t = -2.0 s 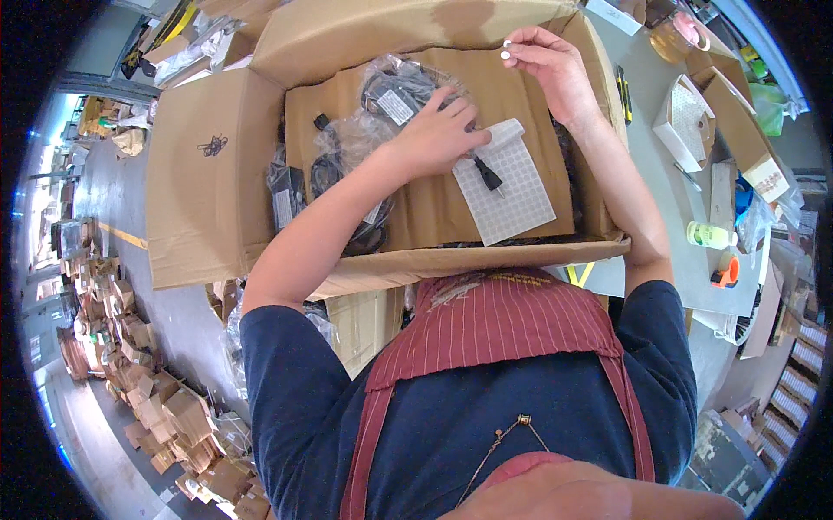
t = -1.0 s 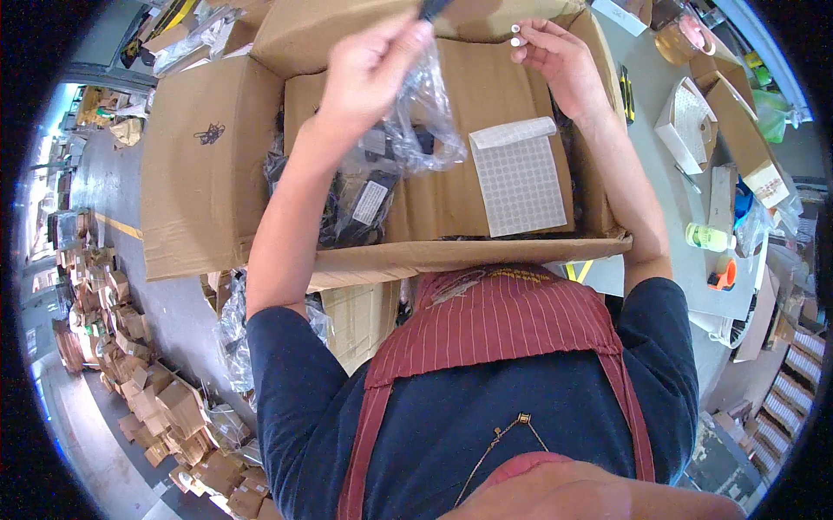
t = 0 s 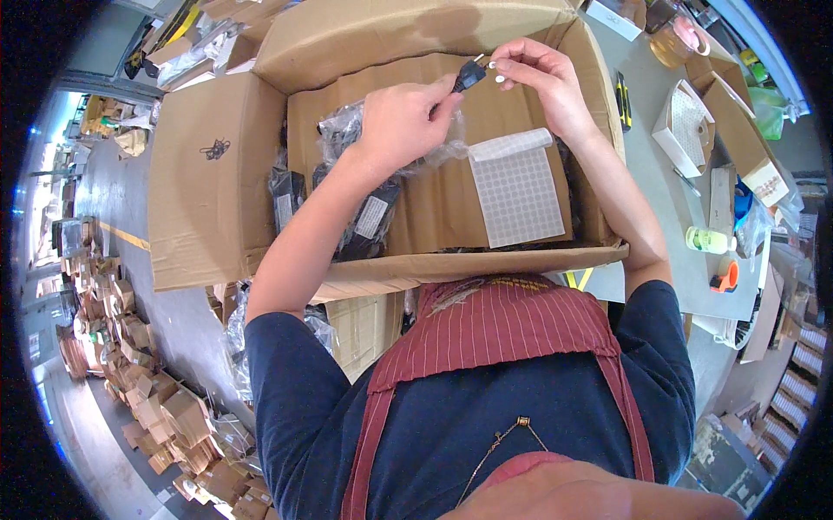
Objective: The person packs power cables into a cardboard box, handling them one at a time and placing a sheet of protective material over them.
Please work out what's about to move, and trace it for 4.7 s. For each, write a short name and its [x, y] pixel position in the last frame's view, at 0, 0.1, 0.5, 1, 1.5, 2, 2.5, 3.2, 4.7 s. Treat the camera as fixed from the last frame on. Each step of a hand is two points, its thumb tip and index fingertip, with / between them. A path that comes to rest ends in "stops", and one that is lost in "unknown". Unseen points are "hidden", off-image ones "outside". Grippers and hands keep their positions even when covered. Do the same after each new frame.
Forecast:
bagged black power adapter with cable: [436, 146] [436, 143] [436, 142] [433, 138] [431, 135] [436, 132] [421, 153] [303, 221] hidden
left hand: [457, 97]/[454, 83] [454, 94]/[451, 81] [451, 77]/[460, 83] [448, 72]/[459, 76] [442, 71]/[454, 72] [446, 79]/[457, 81] [433, 94]/[442, 100] [140, 135]/[185, 75] [387, 152]/[385, 123]
right hand: [506, 64]/[497, 60] [504, 65]/[495, 61] [497, 66]/[483, 60] [502, 65]/[481, 56] [491, 76]/[473, 48] [486, 77]/[481, 41] [476, 93]/[471, 81] [506, 58]/[494, 64] [500, 57]/[491, 64]

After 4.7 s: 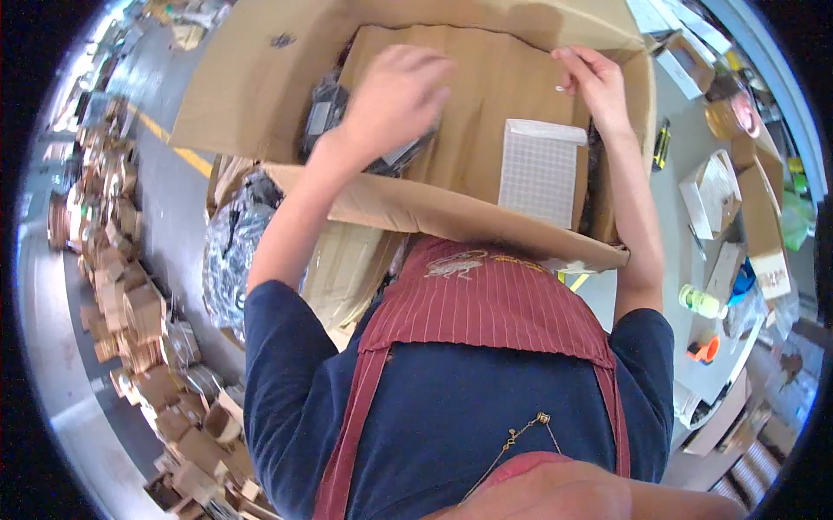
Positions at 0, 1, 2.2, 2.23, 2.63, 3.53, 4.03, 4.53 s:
bagged black power adapter with cable: [323, 114] [323, 114] hidden hidden hidden hidden [352, 106] [347, 110]
white sticker sheet: [540, 173] [538, 78] [512, 69] stops
small white round sticker: hidden hidden [570, 37] [574, 40] [563, 47] [567, 51] [566, 53] [560, 55]
left hand: [439, 88]/[447, 64] [520, 49]/[518, 42] [368, 64]/[363, 59] [366, 60]/[360, 54] [354, 74]/[346, 71] [345, 85]/[347, 83] [344, 93]/[345, 92] [355, 77]/[351, 72]
right hand: [566, 53]/[556, 58] [579, 48]/[572, 45] [585, 71]/[576, 57] stops

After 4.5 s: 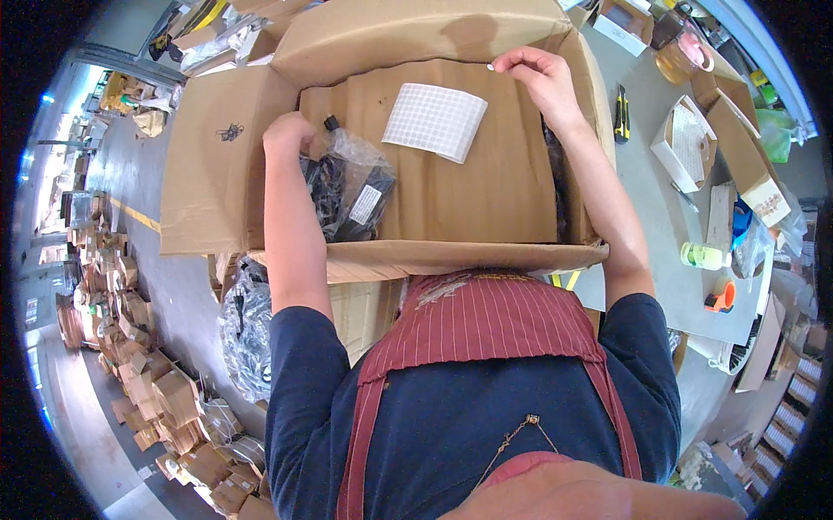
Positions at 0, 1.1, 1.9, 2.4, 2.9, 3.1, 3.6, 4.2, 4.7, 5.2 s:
bagged black power adapter with cable: [312, 175] [315, 174] [315, 151] [374, 28] [476, 189] [478, 194] [479, 189] [474, 185] stops
small white round sticker: [489, 66] [490, 74] [490, 74] [492, 70] [484, 54] [449, 72] [440, 67] [472, 50] [471, 60] [474, 60]
left hand: [310, 143]/[305, 137] [300, 143]/[297, 140] [317, 90]/[305, 95] [264, 38]/[274, 61] [508, 128]/[496, 142] [503, 121]/[497, 137] [496, 120]/[499, 111] [473, 95]/[489, 112] [464, 98]/[486, 107] [461, 98]/[481, 114]
right hand: [516, 71]/[502, 67] [515, 73]/[500, 72] [514, 73]/[499, 72] [516, 72]/[502, 68] [514, 55]/[498, 48] [488, 73]/[468, 57] [472, 93]/[459, 50] [490, 77]/[485, 70] stops

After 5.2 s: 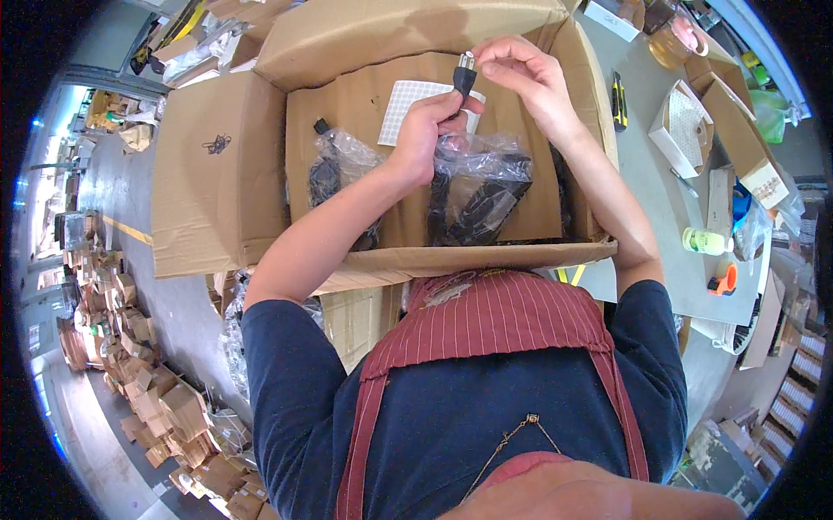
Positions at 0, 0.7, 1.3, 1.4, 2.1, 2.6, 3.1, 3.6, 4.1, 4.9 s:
small white round sticker: [470, 53] hidden hidden hidden hidden hidden hidden [464, 76] stops
left hand: [457, 94]/[479, 110] [451, 90]/[467, 111] [456, 93]/[465, 115] [456, 92]/[466, 114] [458, 93]/[469, 115] [458, 94]/[469, 114] [454, 94]/[468, 114] [444, 91]/[460, 109] stops

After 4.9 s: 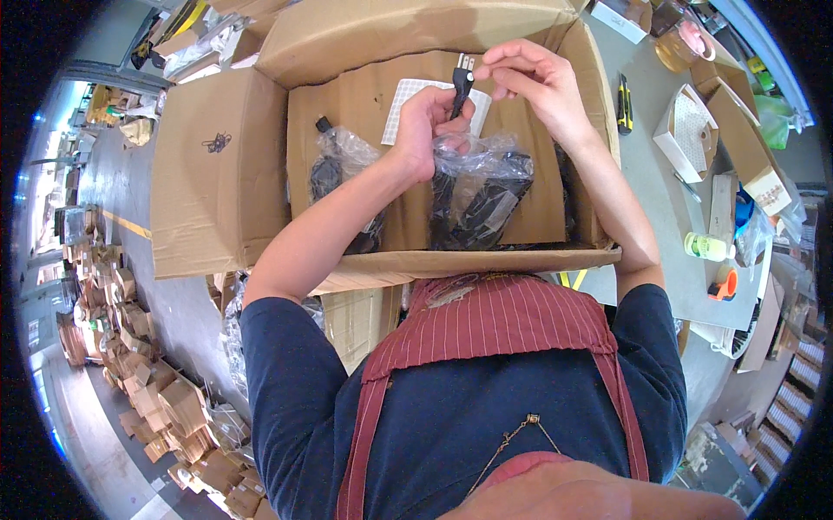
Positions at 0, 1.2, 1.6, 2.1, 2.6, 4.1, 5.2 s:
small white round sticker: [470, 77] [460, 75] [462, 75] [471, 77] [488, 75] hidden [475, 84]
left hand: [450, 91]/[464, 113] [442, 79]/[462, 114] [446, 78]/[464, 115] [452, 78]/[469, 119] [458, 78]/[471, 121] [459, 81]/[481, 111] [489, 102]/[474, 116]
right hand: [501, 74]/[488, 60] [499, 72]/[485, 59] [501, 69]/[490, 55] [480, 83]/[481, 78] [496, 76]/[495, 72] [555, 29]/[522, 37] [515, 47]/[494, 51]

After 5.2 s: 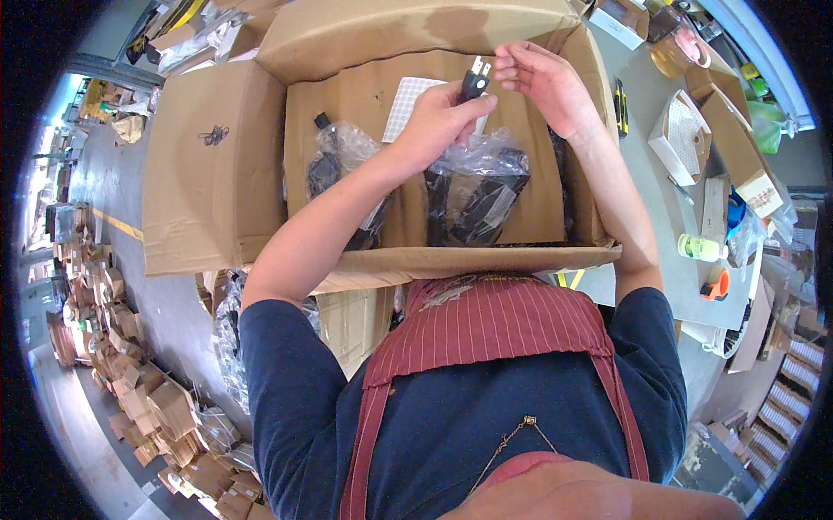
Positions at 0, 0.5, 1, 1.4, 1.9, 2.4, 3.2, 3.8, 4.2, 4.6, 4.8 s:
bagged black power adapter with cable: [475, 190] [478, 196] [479, 196] [478, 195] [478, 196] [478, 198] [479, 195] [480, 194] [482, 186] [318, 150] [185, 280]
small white round sticker: [480, 83] [507, 92] [507, 93] [502, 91] [510, 97] [509, 97] [504, 95] [504, 91] hidden hidden hidden
left hand: [495, 101]/[478, 115] [507, 152]/[489, 135] [501, 147]/[490, 135] [497, 127]/[491, 126] [501, 141]/[491, 134] [499, 140]/[490, 134] [494, 126]/[488, 124] [496, 119]/[487, 125] [505, 99]/[508, 108] [148, 115]/[173, 91] [83, 319]/[75, 307]
right hand: [521, 49]/[499, 51] [506, 63]/[490, 62] [511, 60]/[494, 60] [517, 55]/[499, 53] [511, 59]/[495, 59] [507, 65]/[492, 65] [510, 61]/[494, 58] [504, 65]/[486, 65] [514, 54]/[499, 53] [522, 53]/[508, 52] [515, 51]/[501, 51]

